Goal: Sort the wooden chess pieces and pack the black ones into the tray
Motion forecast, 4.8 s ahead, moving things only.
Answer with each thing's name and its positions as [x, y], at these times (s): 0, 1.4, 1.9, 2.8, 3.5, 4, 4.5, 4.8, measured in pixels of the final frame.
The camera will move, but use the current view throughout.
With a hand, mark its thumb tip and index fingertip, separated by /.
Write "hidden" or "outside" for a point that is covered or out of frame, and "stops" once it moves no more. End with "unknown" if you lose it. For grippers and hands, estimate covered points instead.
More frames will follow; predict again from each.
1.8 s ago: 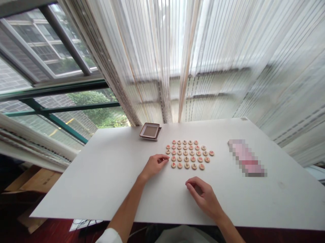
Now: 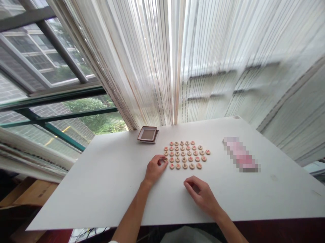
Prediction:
dark-rimmed square box lid: [147, 134] [145, 145] [144, 138] [154, 138] stops
white square cardboard tray: [148, 136] [146, 148] [145, 157] [144, 156] [146, 159] [186, 184] [193, 199] [193, 197]
left hand: [167, 162]/[166, 158] [149, 156]/[151, 154] [149, 148]/[151, 145] [142, 150]/[138, 142] [141, 168]/[140, 167] [181, 203]/[181, 199] [191, 230]/[179, 180] [186, 227]/[179, 181]
right hand: [186, 184]/[185, 186] [209, 177]/[208, 178] [208, 177]/[207, 178] [209, 176]/[207, 178] [209, 178]/[207, 178] [204, 184]/[202, 170] [204, 189]/[200, 176] [204, 186]/[201, 173]

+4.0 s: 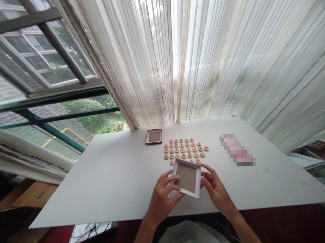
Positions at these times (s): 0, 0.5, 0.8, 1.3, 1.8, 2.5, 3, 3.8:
white square cardboard tray: [186, 178] [193, 191] [193, 190] [193, 193] [190, 189] stops
left hand: [183, 195]/[182, 192] [193, 219]/[180, 174] [187, 217]/[180, 174] [187, 220]/[179, 178] [184, 212]/[180, 179] [188, 211]/[180, 176] [166, 168]/[167, 160] [166, 159]/[167, 157]
right hand: [203, 177]/[201, 165] [203, 181]/[199, 170] [204, 179]/[200, 167] [203, 219]/[196, 175] [202, 209]/[194, 175] [201, 200]/[196, 176] [201, 197]/[196, 176] [206, 185]/[202, 174]

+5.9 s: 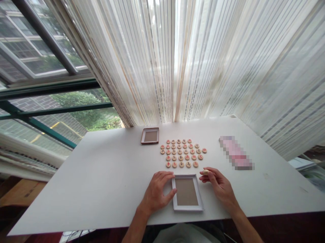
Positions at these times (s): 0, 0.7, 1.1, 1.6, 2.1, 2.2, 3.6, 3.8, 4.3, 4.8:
round wooden chess piece, black character: [205, 172] [202, 172] [202, 171] [202, 171] [198, 175] [195, 175] [181, 180] [177, 179] [175, 179] [174, 179]
right hand: [208, 172]/[204, 169] [204, 176]/[203, 170] [203, 176]/[202, 168] [203, 176]/[202, 167] [197, 180]/[195, 171] [195, 181]/[194, 172] [180, 181]/[182, 181] [178, 180]/[179, 180] [176, 181]/[175, 182] [177, 180]/[174, 180]

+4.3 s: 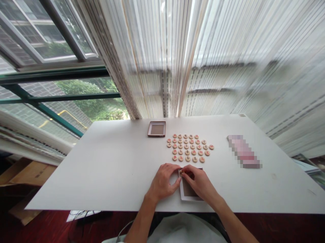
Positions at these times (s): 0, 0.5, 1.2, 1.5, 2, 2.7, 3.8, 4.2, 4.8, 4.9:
round wooden chess piece, black character: [204, 142] [204, 142] [204, 142] [204, 142] [204, 142] [204, 142] [205, 138] [207, 138] [205, 168] [205, 168]
right hand: [183, 173]/[182, 174] [184, 172]/[181, 172] [186, 174]/[182, 174] [188, 175]/[183, 174] [208, 174]/[204, 170] [207, 174]/[204, 172] [205, 137]/[204, 137] [207, 139]/[206, 136] [209, 172]/[205, 163] [209, 172]/[205, 164]

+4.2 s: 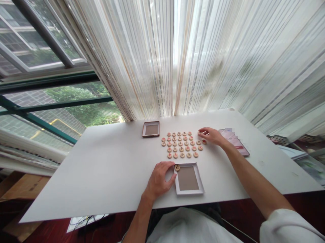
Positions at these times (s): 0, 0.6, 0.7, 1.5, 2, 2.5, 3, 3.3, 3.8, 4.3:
round wooden chess piece, black character: [200, 134] [198, 162] [198, 163] [200, 165] [204, 162] [204, 161] [205, 161] [204, 161] [203, 163] [185, 167]
right hand: [199, 134]/[199, 132] [201, 165]/[197, 157] [201, 166]/[197, 158] [200, 168]/[198, 161] [205, 165]/[201, 156] [206, 164]/[203, 157] [205, 164]/[203, 156] [204, 164]/[203, 157] [203, 165]/[202, 160] [186, 169]/[183, 166]

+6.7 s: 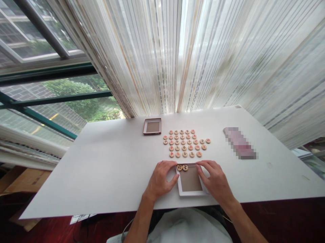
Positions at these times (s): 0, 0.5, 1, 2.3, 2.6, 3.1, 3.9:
left hand: [177, 176]/[179, 164] [177, 174]/[179, 164] [173, 168]/[175, 161] [170, 157]/[172, 152] [176, 137]/[178, 134] [183, 133]/[182, 131] [188, 135]/[189, 129]
right hand: [199, 167]/[197, 164] [212, 164]/[210, 161] [211, 166]/[209, 164] [214, 164]/[211, 163] stops

